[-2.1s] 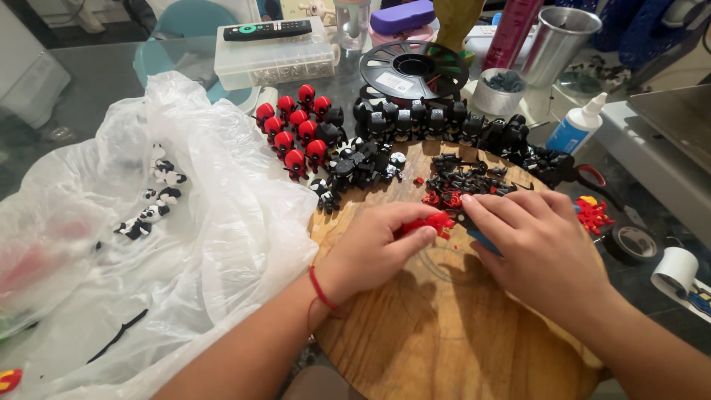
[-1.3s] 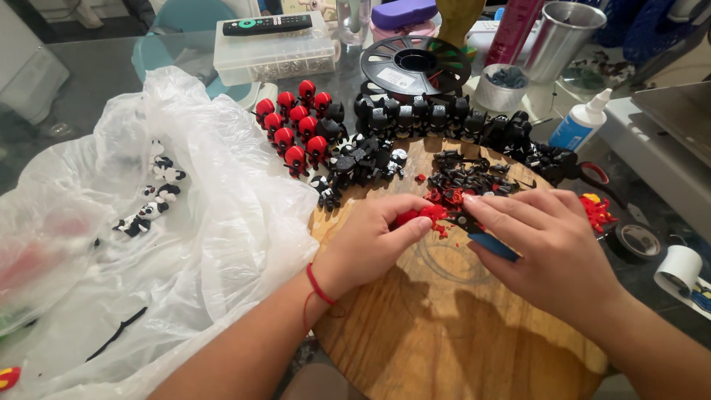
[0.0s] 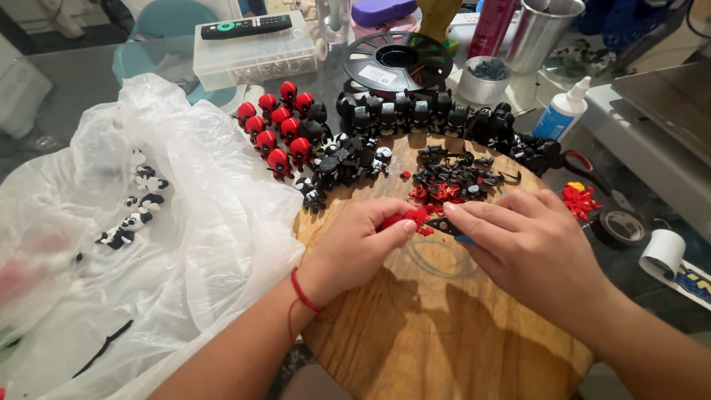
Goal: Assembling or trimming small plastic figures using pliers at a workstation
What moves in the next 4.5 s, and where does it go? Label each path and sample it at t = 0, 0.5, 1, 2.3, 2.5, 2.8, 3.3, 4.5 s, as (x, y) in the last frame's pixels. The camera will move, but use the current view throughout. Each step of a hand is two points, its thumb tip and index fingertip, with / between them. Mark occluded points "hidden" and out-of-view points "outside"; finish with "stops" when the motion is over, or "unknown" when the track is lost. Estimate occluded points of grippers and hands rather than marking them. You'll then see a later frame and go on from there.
blue-handled cutting pliers: (458, 232) (468, 231) (458, 226) (468, 217) (468, 218) (470, 220) (479, 200) (475, 208)
red and yellow plastic figure: (408, 219) (412, 214) (421, 216) (430, 220) (429, 222) (426, 216) (417, 208) (400, 197)
left hand: (414, 224)/(424, 227) (415, 221)/(421, 207) (407, 210)/(424, 205) (423, 217)/(439, 219) (425, 226)/(435, 224) (420, 223)/(433, 218) (416, 216)/(427, 205) (394, 205)/(405, 185)
right hand: (461, 232)/(446, 212) (455, 242)/(455, 198) (462, 214)/(452, 204) (469, 202)/(461, 193) (465, 205)/(460, 195) (449, 231)/(454, 195) (458, 219)/(464, 174) (447, 249)/(477, 185)

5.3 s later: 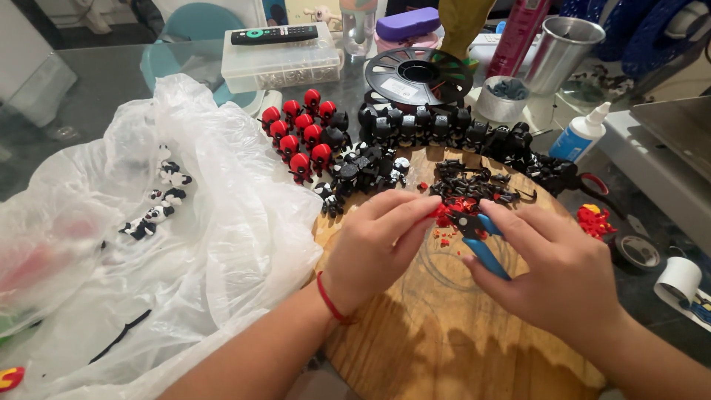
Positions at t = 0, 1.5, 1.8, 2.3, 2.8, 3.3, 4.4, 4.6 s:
blue-handled cutting pliers: (475, 234) (488, 218) (488, 217) (476, 227) (472, 234) (480, 232) (494, 216) (485, 229)
red and yellow plastic figure: (435, 212) (413, 204) (417, 207) (420, 212) (423, 219) (426, 226) (422, 214) (423, 216)
left hand: (431, 217)/(438, 201) (412, 210)/(420, 195) (418, 213)/(420, 191) (424, 217)/(432, 200) (429, 224)/(439, 212) (437, 235)/(444, 216) (427, 220)/(436, 199) (430, 224)/(437, 197)
right hand: (467, 251)/(485, 205) (487, 238)/(490, 205) (486, 230)/(496, 182) (471, 245)/(479, 194) (469, 256)/(474, 200) (484, 236)/(477, 207) (486, 225)/(495, 185) (475, 236)/(480, 200)

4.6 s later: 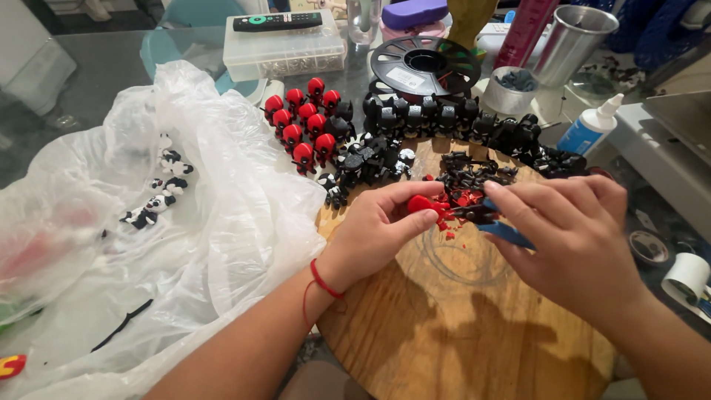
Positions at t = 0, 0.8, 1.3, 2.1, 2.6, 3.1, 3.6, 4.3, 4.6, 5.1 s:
blue-handled cutting pliers: (493, 222) (487, 221) (487, 222) (499, 213) (485, 222) (484, 226) stops
right hand: (483, 229)/(489, 192) (480, 227)/(483, 193) (482, 234)/(484, 198) (489, 237)/(492, 193) (481, 245)/(490, 191) (481, 240)/(485, 197) (487, 236)/(489, 205) (482, 239)/(483, 198) (482, 242)/(481, 200) (483, 241)/(486, 208)

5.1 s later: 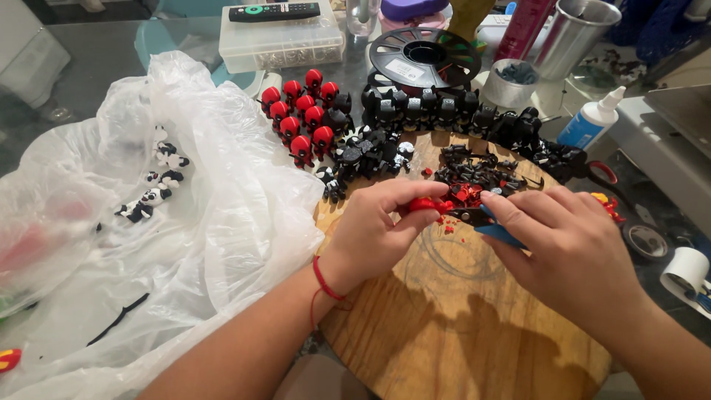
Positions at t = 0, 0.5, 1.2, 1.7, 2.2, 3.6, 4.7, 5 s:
blue-handled cutting pliers: (484, 224) (487, 217) (495, 206) (440, 310) stops
red and yellow plastic figure: (430, 206) (427, 198) (418, 192) (438, 200) (465, 217) (474, 223) stops
left hand: (437, 213)/(446, 189) (430, 202)/(441, 183) (423, 195)/(430, 174) (448, 215)/(451, 193) (469, 227)/(466, 215) (478, 234)/(479, 221) (473, 229)/(465, 203) (473, 231)/(463, 224)
right hand: (483, 236)/(486, 203) (481, 227)/(487, 193) (487, 230)/(501, 175) (440, 356)/(423, 288) (489, 241)/(491, 221) (498, 241)/(512, 217) (480, 244)/(463, 242) (478, 242)/(467, 255)

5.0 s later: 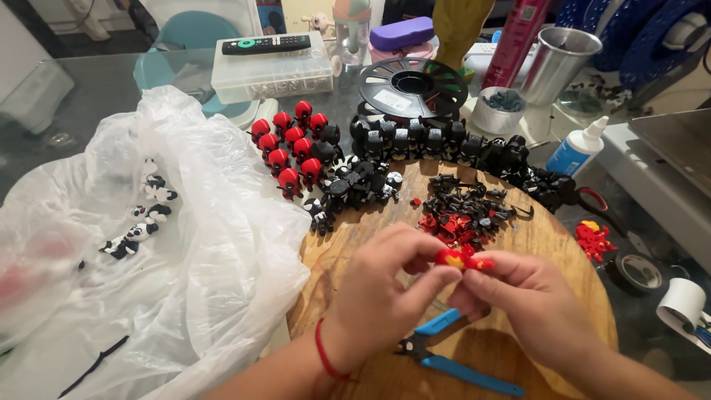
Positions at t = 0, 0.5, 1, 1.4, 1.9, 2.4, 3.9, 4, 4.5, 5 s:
red and yellow plastic figure: (462, 261) (463, 256) (451, 253) (436, 254) (437, 257) (440, 259) hidden hidden hidden hidden
white plastic bag: (148, 260) (148, 260) (148, 260) (148, 260) (148, 260) (148, 260) (148, 260) (148, 260) (47, 335) (128, 252)
left hand: (457, 271)/(447, 263) (455, 277)/(443, 272) (446, 262)/(441, 258) (451, 269)/(445, 247) (447, 269)/(450, 248) (454, 274)/(459, 252) (420, 253)/(421, 252) (356, 220)/(349, 220) outside (39, 285)/(23, 273)
right hand: (466, 277)/(456, 290) (472, 269)/(461, 284) (466, 261)/(460, 248) (456, 267)/(452, 259) (457, 269)/(454, 264) (458, 267)/(458, 264) (516, 201)/(522, 200) (494, 213)/(498, 208) unknown

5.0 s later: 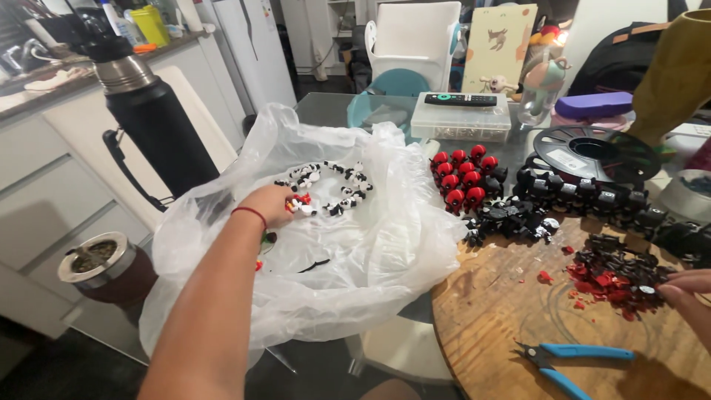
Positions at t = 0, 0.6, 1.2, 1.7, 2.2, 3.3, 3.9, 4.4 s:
blue-handled cutting pliers: (548, 360) (548, 360) (548, 360) (548, 360) (556, 358) (614, 311) (618, 305) (625, 300)
red and yellow plastic figure: (291, 204) (478, 194) (616, 291) (606, 273) (575, 244) (587, 255) (591, 259) (587, 266)
left hand: (298, 216)/(291, 207) (469, 209)/(481, 203) (610, 308)/(635, 269) (608, 283)/(617, 267) (571, 251)/(579, 238) (586, 265)/(594, 260) (581, 261)/(604, 256) (584, 265)/(616, 274)
right hand: (664, 284)/(666, 284) (646, 299)/(642, 299) (617, 294)/(607, 280) (626, 302)/(647, 281) (574, 395)/(560, 350) (597, 338)/(590, 313) (604, 326)/(604, 299) (613, 316)/(637, 282)

